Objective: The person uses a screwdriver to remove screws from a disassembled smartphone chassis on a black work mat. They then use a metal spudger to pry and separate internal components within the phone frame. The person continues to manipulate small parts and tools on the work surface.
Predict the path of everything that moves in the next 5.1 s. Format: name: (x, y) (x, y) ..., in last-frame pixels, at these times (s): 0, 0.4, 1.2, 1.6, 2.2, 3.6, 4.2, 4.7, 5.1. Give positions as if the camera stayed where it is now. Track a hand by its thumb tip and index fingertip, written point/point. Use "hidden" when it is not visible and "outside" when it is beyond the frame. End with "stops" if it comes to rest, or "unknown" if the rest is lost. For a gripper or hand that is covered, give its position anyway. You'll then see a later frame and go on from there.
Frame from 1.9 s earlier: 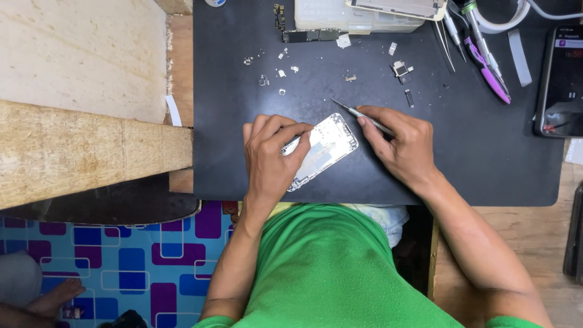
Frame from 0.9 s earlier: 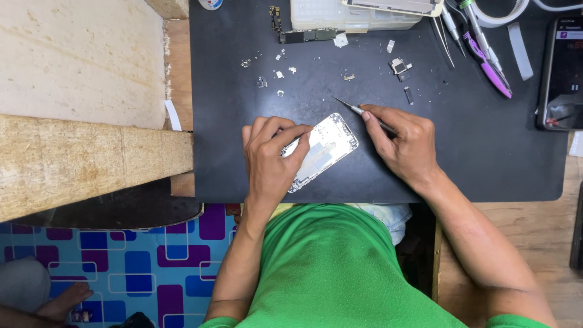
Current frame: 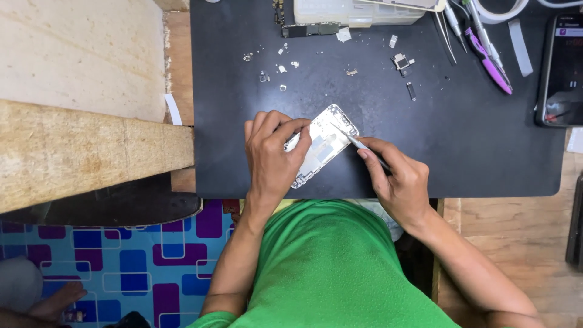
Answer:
slim metal pry tool: (362, 147) (359, 148) (344, 140) (343, 140) (341, 141) (340, 140) (340, 138) (340, 138) (351, 136)
right hand: (363, 150)/(360, 144) (353, 145)/(352, 141) (344, 141)/(343, 133) (342, 142)/(343, 133) (339, 143)/(340, 135) (332, 142)/(344, 131) (334, 139)/(341, 138) (333, 139)/(340, 136) (343, 136)/(349, 132)

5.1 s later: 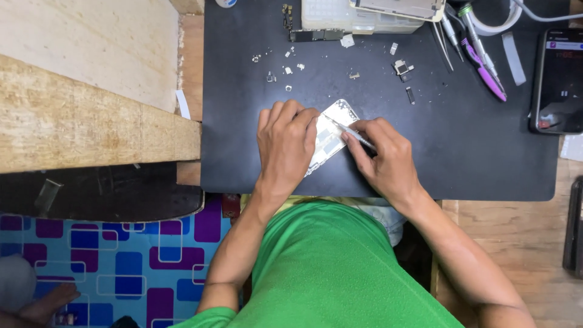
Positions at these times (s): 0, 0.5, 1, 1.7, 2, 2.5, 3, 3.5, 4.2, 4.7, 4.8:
silver smartphone chassis: (323, 138) (337, 130) stops
slim metal pry tool: (353, 134) (364, 126) (362, 126) (373, 119) (364, 109) (366, 109) (365, 106) (399, 107) (399, 111) (373, 128) (374, 127)
left hand: (312, 119)/(318, 116) (328, 108)/(333, 107) (326, 108)/(332, 107) (325, 111)/(329, 108) (325, 112)/(328, 110) (325, 112)/(328, 109) (325, 112)/(328, 109) (326, 112)/(330, 108) (330, 114)/(332, 103) (337, 116)/(338, 109) (338, 116)/(339, 110)
right hand: (345, 134)/(351, 130) (358, 125)/(366, 123) (357, 125)/(364, 123) (361, 115)/(367, 112) (356, 107)/(356, 101) (358, 108)/(359, 100) (357, 105)/(356, 97) (393, 106)/(396, 98) (395, 103)/(395, 103) (371, 119)/(368, 123) (371, 119)/(367, 124)

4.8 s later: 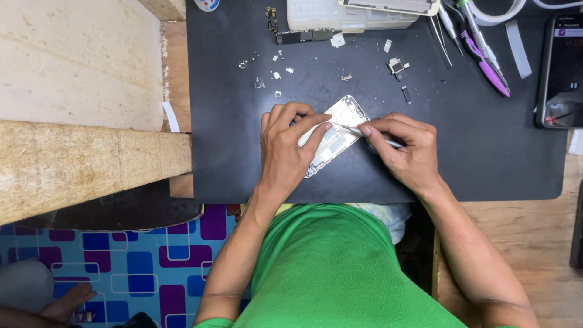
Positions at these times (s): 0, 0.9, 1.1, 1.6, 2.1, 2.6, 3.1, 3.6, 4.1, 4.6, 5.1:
slim metal pry tool: (367, 134) (366, 134) (366, 134) (366, 134) (367, 135) (355, 147) (351, 144) (350, 143) (347, 143) stops
left hand: (329, 124)/(329, 118) (329, 124)/(329, 121) (328, 124)/(329, 121) (328, 124)/(330, 120) (328, 125)/(327, 113) (306, 129)/(312, 120) stops
right hand: (364, 125)/(360, 130) (362, 126)/(359, 130) (362, 126)/(358, 130) (361, 126)/(358, 129) (362, 127)/(359, 128) (347, 142)/(350, 138) (343, 139)/(347, 135) stops

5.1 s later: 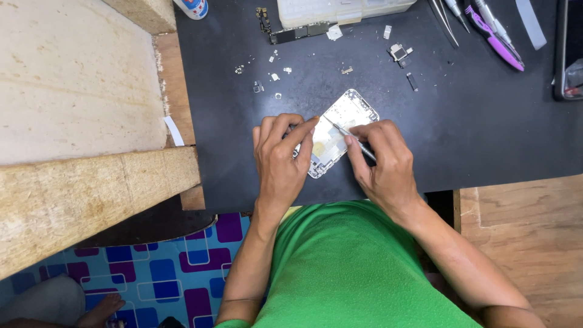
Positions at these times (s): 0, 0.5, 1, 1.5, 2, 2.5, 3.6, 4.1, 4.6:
slim metal pry tool: (352, 138) (351, 139) (350, 138) (351, 138) (351, 138) (351, 137) (415, 123) (440, 127) (440, 126)
left hand: (309, 129)/(318, 122) (308, 129)/(316, 123) (307, 130)/(316, 122) (306, 130)/(316, 122) (306, 131)/(316, 123) (307, 131)/(316, 123) (313, 132)/(313, 117) (363, 164)/(323, 116) (356, 160)/(338, 121)
right hand: (346, 134)/(351, 133) (350, 131)/(352, 137) (346, 132)/(351, 137) (347, 131)/(356, 137) (346, 130)/(355, 136) (346, 129)/(355, 137) (414, 115)/(416, 120) (436, 120)/(440, 121) (439, 120)/(443, 121)

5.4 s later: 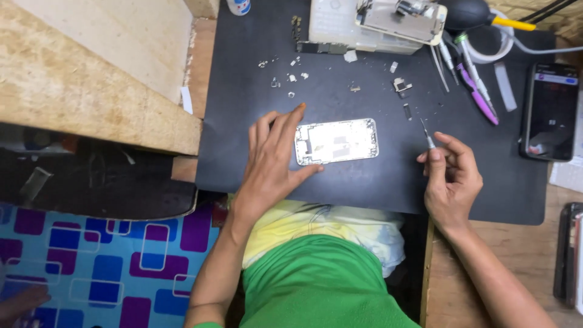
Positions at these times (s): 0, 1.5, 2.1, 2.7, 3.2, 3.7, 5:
slim metal pry tool: (433, 149) (338, 161) stops
left hand: (323, 170)/(303, 108) (310, 159)/(303, 142) (309, 157)/(302, 143) (311, 157)/(306, 145) (311, 158)/(307, 143) (313, 160)/(311, 145) (309, 144)/(309, 141)
right hand: (437, 148)/(437, 137) (324, 168)/(314, 149) (327, 167)/(318, 150) stops

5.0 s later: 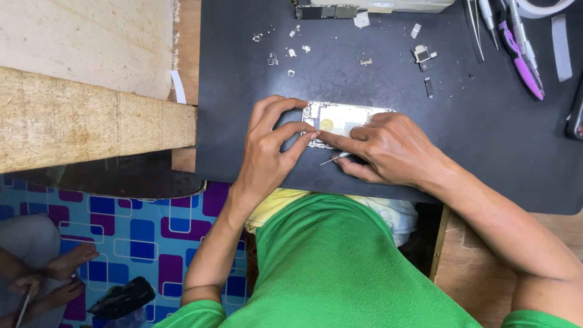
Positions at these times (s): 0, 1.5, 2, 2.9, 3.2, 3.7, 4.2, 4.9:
silver smartphone chassis: (349, 128) (344, 126) (343, 126) (339, 125) stops
slim metal pry tool: (350, 153) (349, 144) (343, 138) (338, 132) (337, 133) (336, 137) (333, 136) (328, 137)
left hand: (313, 132)/(313, 129) (296, 140)/(314, 131) (297, 140)/(313, 131) (296, 142)/(312, 132) (296, 141)/(311, 132) (295, 142)/(309, 133) (295, 140)/(307, 133) (292, 138)/(304, 130)
right hand: (336, 157)/(321, 138) (338, 145)/(322, 128) (335, 139)/(313, 123) (328, 132)/(312, 121) (326, 132)/(312, 122) stops

